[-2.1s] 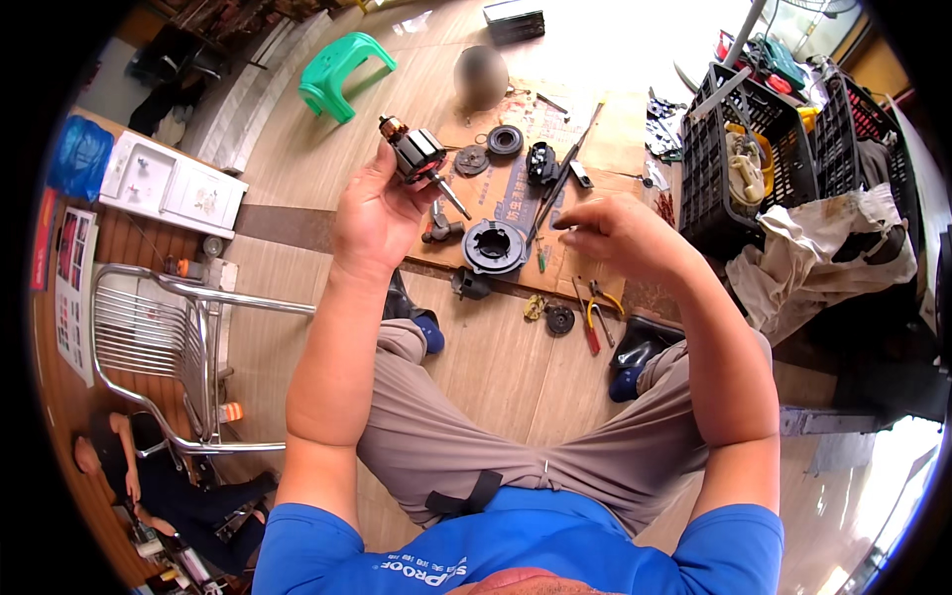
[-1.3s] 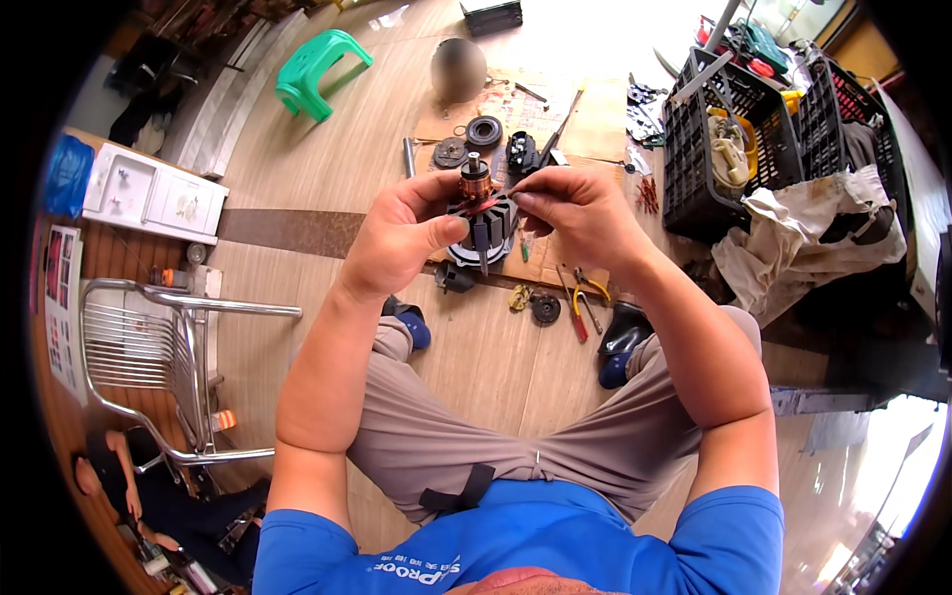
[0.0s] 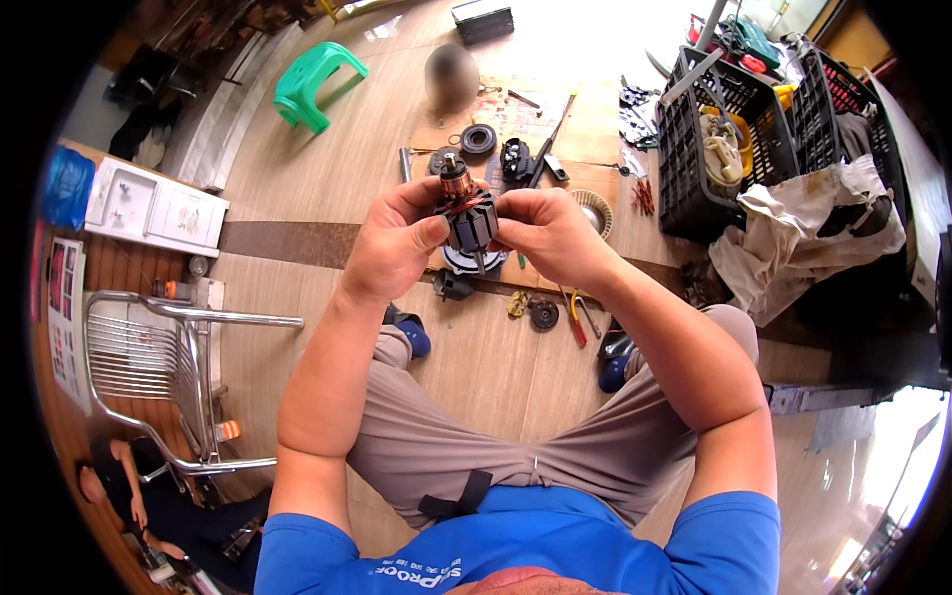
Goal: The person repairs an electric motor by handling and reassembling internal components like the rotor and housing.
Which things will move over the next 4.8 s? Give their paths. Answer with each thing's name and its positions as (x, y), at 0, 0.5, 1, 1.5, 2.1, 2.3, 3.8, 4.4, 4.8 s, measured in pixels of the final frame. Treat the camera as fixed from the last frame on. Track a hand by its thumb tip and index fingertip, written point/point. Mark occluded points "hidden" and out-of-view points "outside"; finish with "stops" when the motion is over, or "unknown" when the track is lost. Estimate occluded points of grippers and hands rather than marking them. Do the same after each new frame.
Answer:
motor rotor with copper commutator: (469, 217) (462, 213) (455, 207) (446, 196) (432, 177) (441, 169) (407, 179) (511, 237) (503, 227)
yellow-handled cutting pliers: (580, 297) (580, 297) (580, 297) (580, 297) (580, 297) (580, 297) (572, 284) (535, 170) (522, 164)
long thin copper wire strand: hidden (494, 203) (503, 192) (498, 190) (488, 196) (500, 182) (489, 265) (457, 354) (443, 356)
left hand: (439, 223)/(460, 177) (428, 202)/(461, 169) (421, 192)/(458, 172) (436, 183)/(449, 166) (447, 194)/(431, 164) (444, 178)/(431, 149) (397, 186)/(401, 150) (484, 216)/(515, 198) (481, 202)/(513, 187)
right hand: (489, 225)/(477, 227) (503, 210)/(500, 216) (529, 206)/(528, 202) (529, 210)/(530, 202) (512, 210)/(508, 224) (533, 204)/(530, 203) (593, 285)/(594, 281) (551, 181)/(555, 170) (531, 171)/(523, 164)

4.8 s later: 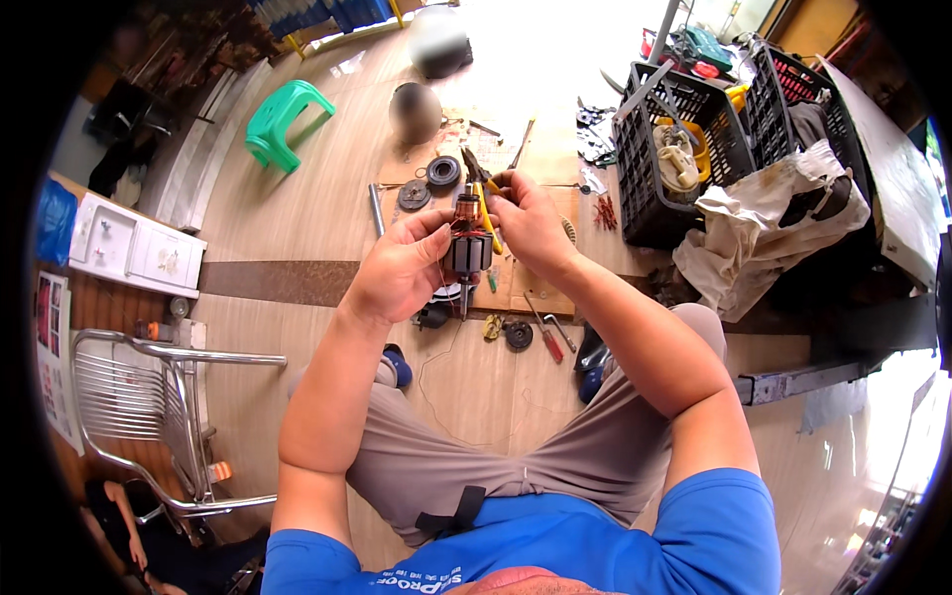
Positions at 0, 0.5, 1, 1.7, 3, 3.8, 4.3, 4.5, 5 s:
motor rotor with copper commutator: (469, 248) (474, 250) (437, 223) (445, 221) (434, 224) (457, 210) (442, 221) (450, 242) (481, 315)
yellow-handled cutting pliers: (482, 190) (487, 202) (497, 207) (494, 218) (553, 216) (551, 295) stops
long thin copper wire strand: (424, 372) (431, 380) (458, 393) (474, 401) (447, 362) (473, 367) (483, 369) (496, 399) hidden
left hand: (447, 228)/(475, 212) (446, 229)/(474, 217) (410, 201)/(443, 205) (429, 204)/(447, 204) (417, 207)/(428, 218) (433, 197)/(445, 210) (430, 223)/(434, 224) (456, 255)/(448, 252) (487, 319)/(475, 315)
right hand: (492, 197)/(484, 190) (490, 181)/(455, 202) (513, 226)/(508, 181) (510, 226)/(501, 187) (554, 232)/(569, 227) (474, 365)/(458, 351) (532, 366)/(526, 365) (513, 389)/(518, 382) (533, 463)/(544, 448)

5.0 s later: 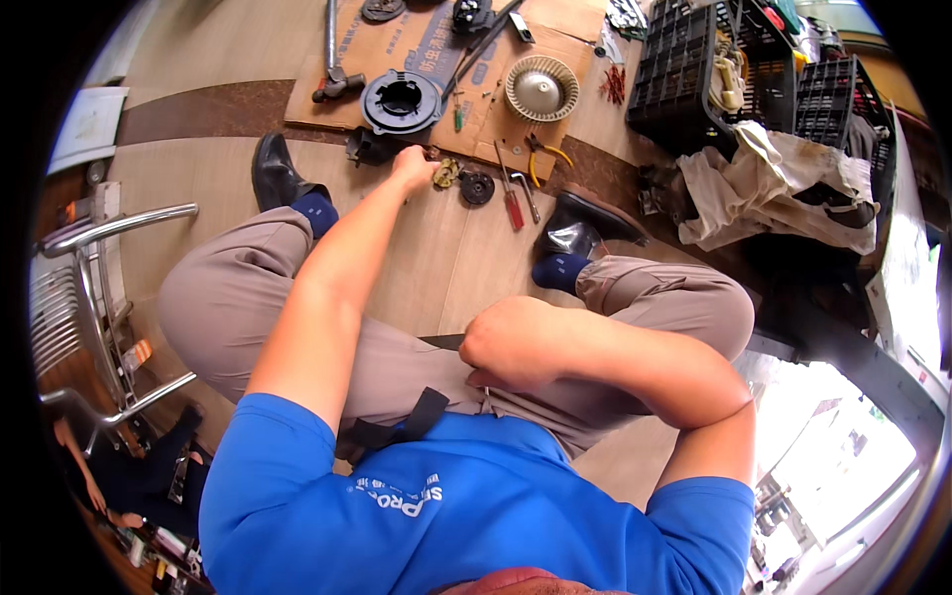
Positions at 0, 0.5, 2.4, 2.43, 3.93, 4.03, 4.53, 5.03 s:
motor rotor with copper commutator: (430, 158) (419, 166) (401, 177) stops
long thin copper wire strand: hidden hidden (536, 55) (528, 54) (453, 157) (443, 568) hidden (747, 456)
left hand: (439, 166)/(425, 158) (423, 149)/(410, 152) (490, 51)/(499, 81) (484, 49)/(492, 79) outside outside outside outside
right hand: (487, 380)/(501, 361) (507, 315)/(526, 299) outside outside (484, 47)/(471, 50) (471, 45)/(460, 46) (394, 121)/(387, 114) (390, 143)/(395, 134)

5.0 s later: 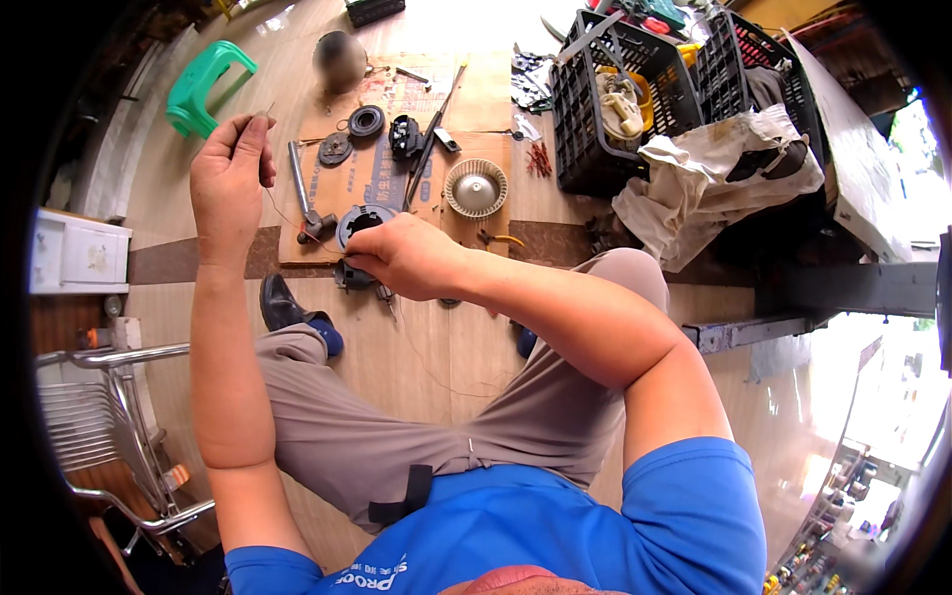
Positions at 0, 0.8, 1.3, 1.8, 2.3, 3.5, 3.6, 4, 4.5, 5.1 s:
long thin copper wire strand: (394, 305) (396, 313) (396, 314) (371, 275) (366, 286) hidden hidden hidden hidden hidden
left hand: (258, 119)/(272, 124) (220, 123)/(236, 128) (237, 119)/(255, 127) (252, 120)/(268, 130) (333, 217)/(343, 233) (379, 240)/(377, 253) stops
right hand: (352, 263)/(356, 256) (356, 274)/(356, 268) (362, 276)/(362, 269) (387, 284)/(389, 274) (537, 218)/(539, 219) (533, 183)/(544, 175) (536, 187)/(548, 176) (539, 185)/(549, 171) (537, 183)/(547, 165) (535, 187)/(541, 169)

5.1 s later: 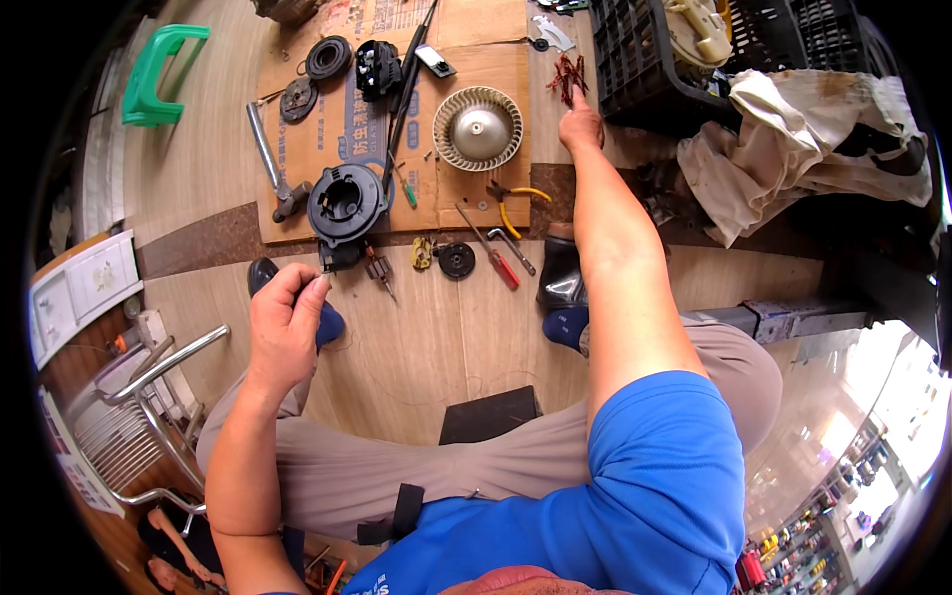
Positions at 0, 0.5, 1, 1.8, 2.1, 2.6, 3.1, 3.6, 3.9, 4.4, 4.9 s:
long thin copper wire strand: hidden hidden hidden hidden hidden hidden hidden hidden hidden (310, 485) (338, 504)

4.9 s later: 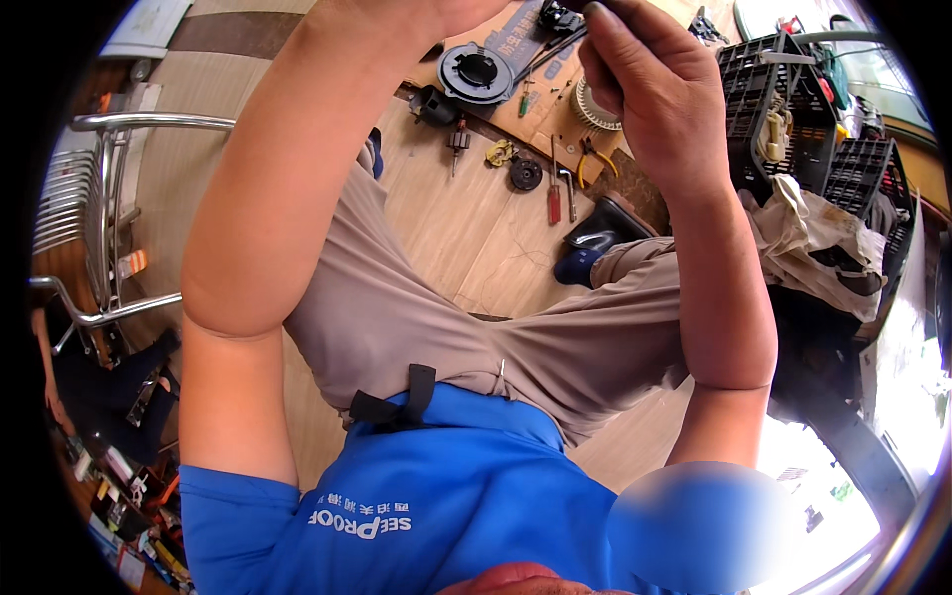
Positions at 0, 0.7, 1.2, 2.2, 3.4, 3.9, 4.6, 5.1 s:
long thin copper wire strand: (535, 238) (533, 236) (531, 235) (530, 204) hidden hidden hidden hidden
left hand: outside outside outside outside outside (567, 12)/(575, 24) (579, 47)/(591, 62) (570, 76)/(574, 95)
right hand: (590, 12)/(563, 7) outside outside (575, 19)/(553, 14) (571, 37)/(574, 27) (577, 60)/(591, 45) (585, 73)/(608, 58) (569, 96)/(590, 77)

